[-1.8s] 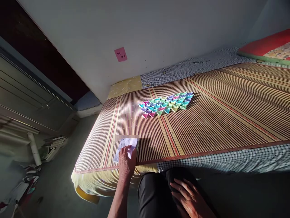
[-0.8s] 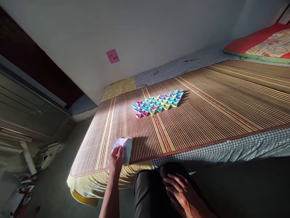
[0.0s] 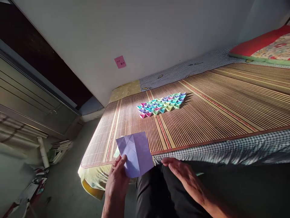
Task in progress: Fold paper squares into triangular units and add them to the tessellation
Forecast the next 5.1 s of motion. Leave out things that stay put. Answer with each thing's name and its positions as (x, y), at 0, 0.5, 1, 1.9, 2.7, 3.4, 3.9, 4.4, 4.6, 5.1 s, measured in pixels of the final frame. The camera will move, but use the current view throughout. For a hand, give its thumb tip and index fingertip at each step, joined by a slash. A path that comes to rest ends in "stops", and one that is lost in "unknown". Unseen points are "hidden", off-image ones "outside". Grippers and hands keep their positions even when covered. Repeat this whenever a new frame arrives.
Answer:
purple paper square: (135, 154) (156, 166) (156, 162) (152, 164) (157, 171) (156, 172) (156, 172) (161, 177) (171, 188) (159, 172)
left hand: (125, 155)/(127, 153) (138, 165)/(138, 169) (144, 171)/(144, 174) (139, 175)/(138, 180) (159, 177)/(158, 184) (159, 178)/(160, 187) (162, 179)/(162, 186) (156, 180)/(158, 179) (164, 186)/(164, 190) (163, 182)/(156, 175)
right hand: (170, 165)/(163, 163) (169, 161)/(178, 170) (172, 165)/(178, 172) (172, 166)/(172, 164) (170, 172)/(171, 170) (176, 178)/(167, 175) (170, 176)/(169, 172) (171, 178)/(170, 182) (172, 181)/(170, 185) (170, 177)/(171, 180)

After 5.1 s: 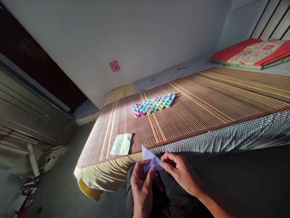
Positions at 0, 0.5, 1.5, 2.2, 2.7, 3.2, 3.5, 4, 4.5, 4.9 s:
purple paper square: (151, 160) (152, 162) (161, 172) (158, 172) (159, 171) (166, 174) (169, 182) (159, 172) (161, 177) (163, 181)
left hand: (154, 167)/(149, 163) (153, 165)/(153, 167) (155, 165)/(157, 158) (155, 170)/(157, 164) (160, 171)/(159, 174) (161, 172)/(158, 169) (163, 176)/(165, 175) (156, 177)/(158, 166) (158, 180)/(159, 174) (165, 177)/(163, 178)
right hand: (160, 162)/(162, 165) (162, 167)/(167, 172) (163, 163)/(159, 166) (162, 164)/(161, 165) (160, 164)/(159, 165) (159, 158)/(170, 167) (158, 162)/(160, 167) (168, 167)/(161, 159) (163, 167)/(164, 173) (163, 165)/(165, 171)

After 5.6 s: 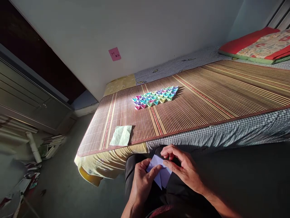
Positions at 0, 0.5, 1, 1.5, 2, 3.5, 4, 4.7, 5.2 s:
purple paper square: (160, 171) (160, 170) (164, 174) (164, 175) (165, 178) (162, 173) (161, 170) (163, 172) (162, 166)
left hand: (161, 165)/(160, 169) (160, 163)/(160, 169) (165, 167)/(159, 177) (167, 171)/(160, 178) (168, 171)/(163, 178) (166, 166)/(163, 169) (157, 159)/(157, 165) (159, 162)/(157, 166) (159, 162)/(153, 162)
right hand: (164, 160)/(163, 159) (165, 162)/(166, 164) (165, 163)/(169, 167) (165, 163)/(167, 167) (163, 165)/(167, 169) (167, 165)/(171, 170) (163, 165)/(170, 170) (164, 162)/(174, 172) (165, 161)/(173, 171)

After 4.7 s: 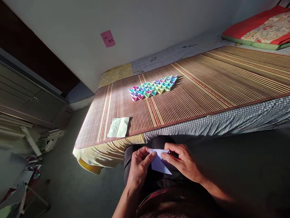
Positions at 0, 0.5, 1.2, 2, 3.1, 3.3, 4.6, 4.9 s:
left hand: (156, 151)/(154, 156) (156, 152)/(150, 152) (152, 150)/(151, 152) (155, 152)/(155, 155) (153, 150)/(151, 154) (153, 150)/(151, 154) (154, 152)/(151, 147) (157, 155)/(154, 148)
right hand: (161, 152)/(170, 160) (162, 151)/(170, 160) (160, 154)/(158, 150) (159, 154)/(160, 154) (163, 151)/(167, 157) (163, 151)/(167, 157) (159, 149)/(166, 156) (160, 146)/(173, 156)

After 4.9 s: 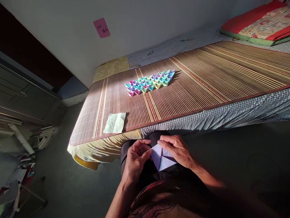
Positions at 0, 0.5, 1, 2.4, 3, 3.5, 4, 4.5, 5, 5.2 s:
purple paper square: (161, 157) (148, 139) (147, 136) (153, 143) (154, 145) (156, 146) (155, 146) (152, 149) stops
left hand: (154, 150)/(151, 143) (150, 145)/(147, 148) (149, 143)/(148, 148) (157, 148)/(155, 149) (157, 150)/(156, 152) (159, 152)/(157, 151) (160, 152)/(156, 152) (158, 150)/(155, 155) (157, 151)/(156, 155) (156, 151)/(156, 155)
right hand: (157, 141)/(170, 150) (166, 126)/(158, 127) (152, 139)/(156, 143) (158, 144)/(162, 143) (159, 144)/(162, 144) (160, 144)/(164, 146) (160, 143)/(163, 147) (156, 145)/(160, 148) stops

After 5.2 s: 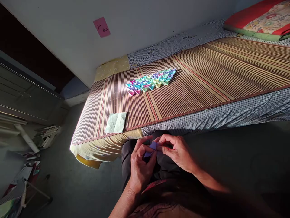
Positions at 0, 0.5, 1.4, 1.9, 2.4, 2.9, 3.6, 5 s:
left hand: (156, 151)/(156, 155) (154, 147)/(152, 152) (155, 147)/(151, 153) (155, 149)/(153, 153) (162, 150)/(160, 154) (162, 150)/(159, 156) (161, 149)/(158, 156) (154, 146)/(155, 151)
right hand: (156, 146)/(158, 149) (158, 144)/(161, 148) (158, 145)/(162, 148) (159, 145)/(161, 148) (160, 143)/(162, 146) (158, 145)/(160, 147) (157, 145)/(159, 148) (157, 142)/(162, 155)

